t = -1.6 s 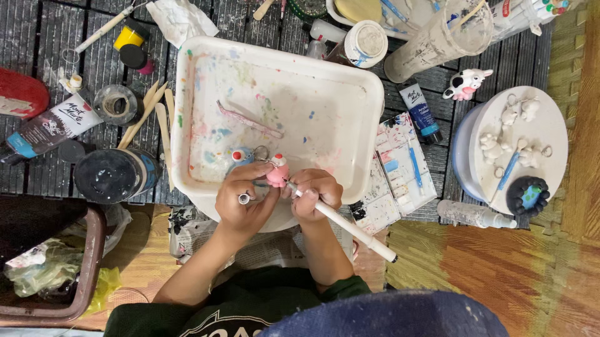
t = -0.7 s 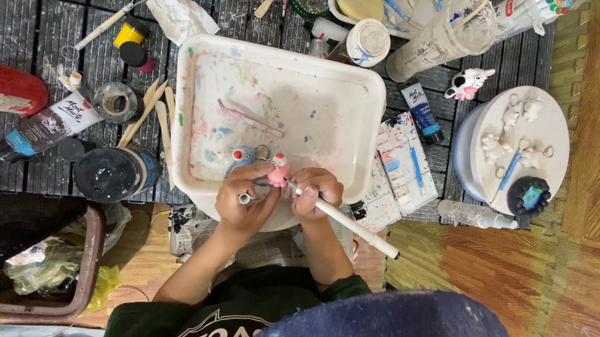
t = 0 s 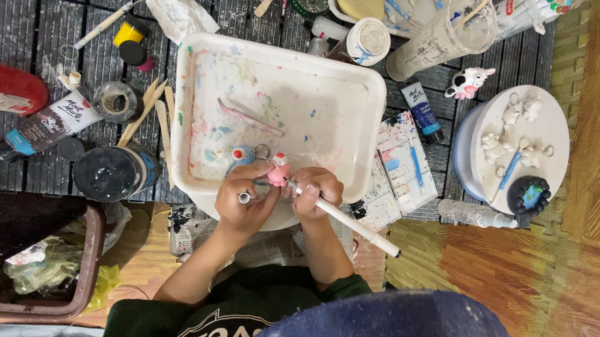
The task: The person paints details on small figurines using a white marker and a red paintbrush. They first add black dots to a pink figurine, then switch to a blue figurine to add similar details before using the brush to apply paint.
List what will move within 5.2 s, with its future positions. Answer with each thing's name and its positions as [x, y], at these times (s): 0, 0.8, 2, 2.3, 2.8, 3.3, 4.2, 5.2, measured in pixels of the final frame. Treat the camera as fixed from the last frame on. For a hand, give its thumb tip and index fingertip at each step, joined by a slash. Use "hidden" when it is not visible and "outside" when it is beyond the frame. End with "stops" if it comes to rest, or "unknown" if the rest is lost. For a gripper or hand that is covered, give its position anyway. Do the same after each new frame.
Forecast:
white marker: [346, 220] [347, 217] [347, 215] [349, 209] [345, 209] [333, 206] [312, 225] [326, 228]
white marker cap: [244, 198] [244, 196] [245, 196] [245, 196] [234, 196] [231, 197] [239, 203] [227, 198]
left hand: [280, 179]/[251, 189] [280, 178]/[253, 188] [278, 178]/[253, 189] [279, 178]/[252, 189] [274, 180]/[246, 185] [270, 179]/[241, 185] [274, 194]/[247, 198] [274, 190]/[241, 191]
right hand: [309, 185]/[307, 183] [311, 184]/[308, 181] [312, 182]/[308, 179] [317, 181]/[311, 179] [336, 174]/[336, 172] [315, 168]/[325, 165] [290, 187]/[310, 184] [314, 185]/[321, 180]

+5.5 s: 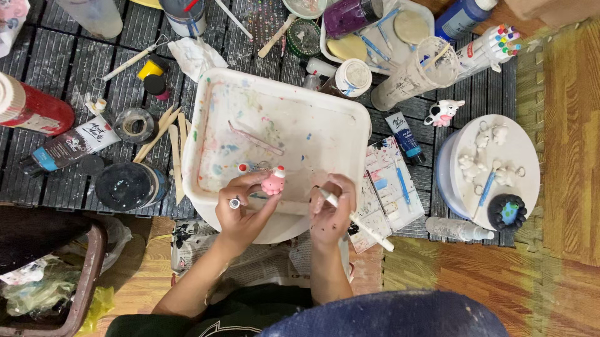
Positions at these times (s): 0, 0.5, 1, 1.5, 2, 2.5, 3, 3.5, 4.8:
pink figurine keychain: [274, 182] [274, 187] [273, 192] [277, 197] stops
white marker cap: [234, 203] [235, 204] [229, 201] [245, 208] stops
right hand: [348, 191]/[329, 178] [331, 206]/[319, 203] [333, 188]/[321, 196] [322, 198]/[314, 202] stops

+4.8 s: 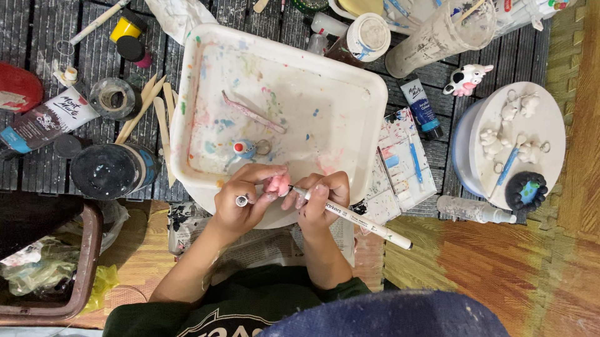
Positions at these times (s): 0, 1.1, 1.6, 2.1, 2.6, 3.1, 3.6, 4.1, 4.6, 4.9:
pink figurine keychain: [278, 183] [277, 176] [266, 174] [266, 184] [267, 182] [271, 185] [274, 179] [278, 177] stops
white marker: [352, 217] [352, 210] [327, 214] [324, 215] [319, 213] [317, 214] [317, 218] [319, 213] [335, 232] [331, 229]
white marker cap: [242, 200] [235, 200] [216, 188] [220, 189] [220, 188] [223, 190] [228, 193] [230, 199] stops
left hand: [279, 192]/[252, 193] [275, 187]/[247, 193] [266, 188]/[232, 180] [277, 198]/[237, 184] [281, 195]/[237, 182] [282, 198]/[239, 186] [274, 188]/[241, 187] [275, 188]/[245, 192] [274, 183]/[244, 191] [274, 182]/[244, 191]
right hand: [323, 186]/[318, 187] [333, 175]/[337, 172] [311, 175]/[310, 168] [304, 178]/[305, 171] [298, 175]/[300, 169] [288, 177]/[302, 172] [282, 195]/[304, 175] [280, 190]/[305, 171] [325, 207]/[320, 195] [309, 202]/[308, 193]

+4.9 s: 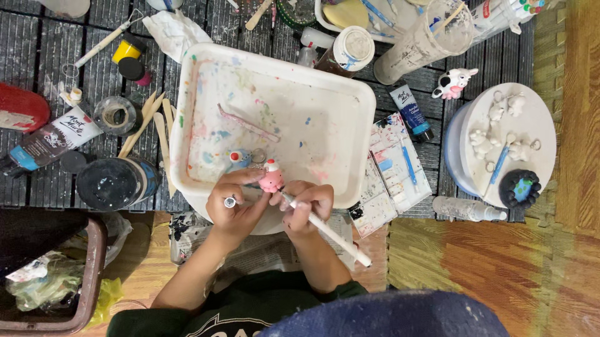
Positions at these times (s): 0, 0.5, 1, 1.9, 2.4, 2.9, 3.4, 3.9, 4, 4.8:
right hand: [303, 203]/[303, 195] [313, 197]/[310, 194] [306, 200]/[307, 195] [304, 194]/[306, 193] [304, 193]/[305, 193] stops

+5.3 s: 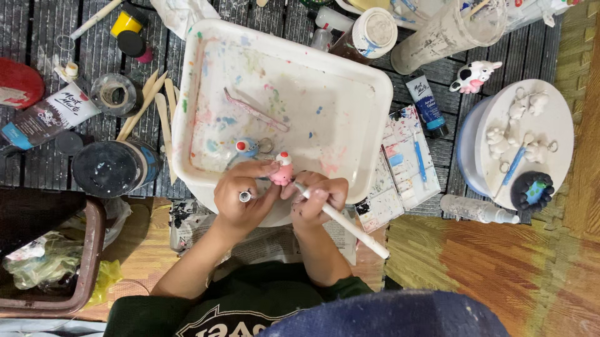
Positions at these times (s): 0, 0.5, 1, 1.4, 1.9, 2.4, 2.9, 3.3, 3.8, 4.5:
pink figurine keychain: [281, 170] [274, 166] [289, 161] [344, 163] [357, 164] [350, 161] [330, 158] [328, 141] [341, 116] [338, 106]
white marker: [340, 219] [329, 213] [314, 219] [353, 226] [358, 216] [394, 214] [407, 185] [384, 178] [392, 147] [365, 118]
white marker cap: [245, 196] [237, 188] [253, 191] [305, 188] [340, 183] [334, 176] [310, 168] [281, 176] [239, 189] [223, 142]
paint-stained white tray: [282, 111] [282, 111] [282, 111] [282, 111] [282, 111] [282, 111] [281, 126] [286, 130] [286, 130] [281, 118]
left hand: [282, 176]/[253, 187] [276, 176]/[247, 181] [286, 186]/[261, 185] [328, 209]/[323, 184] [368, 214]/[351, 189] [360, 201]/[347, 176] [336, 193]/[324, 168] [327, 165]/[325, 150] [278, 197]/[257, 163] [233, 170]/[226, 133]
right hand: [322, 191]/[318, 186] [330, 184]/[330, 167] [281, 194]/[308, 175] [335, 190]/[375, 189] [362, 186]/[388, 188] [388, 178]/[410, 182] [369, 148]/[392, 150] [355, 145]/[382, 151] [365, 116]/[392, 113] [359, 89]/[375, 83]

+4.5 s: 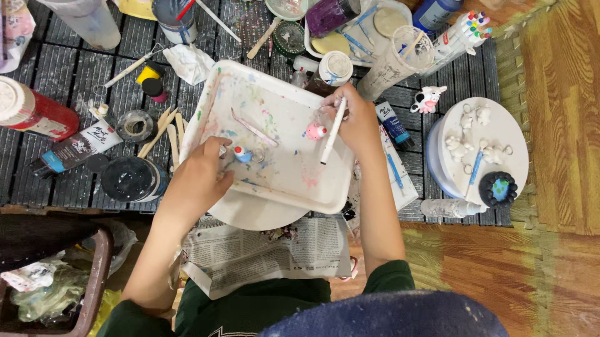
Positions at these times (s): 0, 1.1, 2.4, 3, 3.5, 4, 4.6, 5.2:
blue figurine keychain: [243, 154] [241, 159] [281, 172] [281, 171] [278, 170] [281, 173] stops
white marker: [334, 129] [264, 186] [307, 196] [305, 197] [343, 202] [340, 207] stops
white marker cap: [223, 150] [224, 147] [254, 160] [253, 159] [251, 160] [253, 163] stops
left hand: [231, 174]/[225, 143] [240, 175]/[228, 152] [278, 179]/[268, 156] [280, 183]/[271, 153] [280, 179]/[268, 152] [282, 181]/[264, 158] stops
right hand: [326, 108]/[336, 102] [255, 172]/[266, 162] [290, 183]/[311, 170] [292, 181]/[312, 173] [329, 180]/[323, 175] [316, 183]/[316, 184] [311, 185]/[311, 186] [311, 184]/[312, 185]

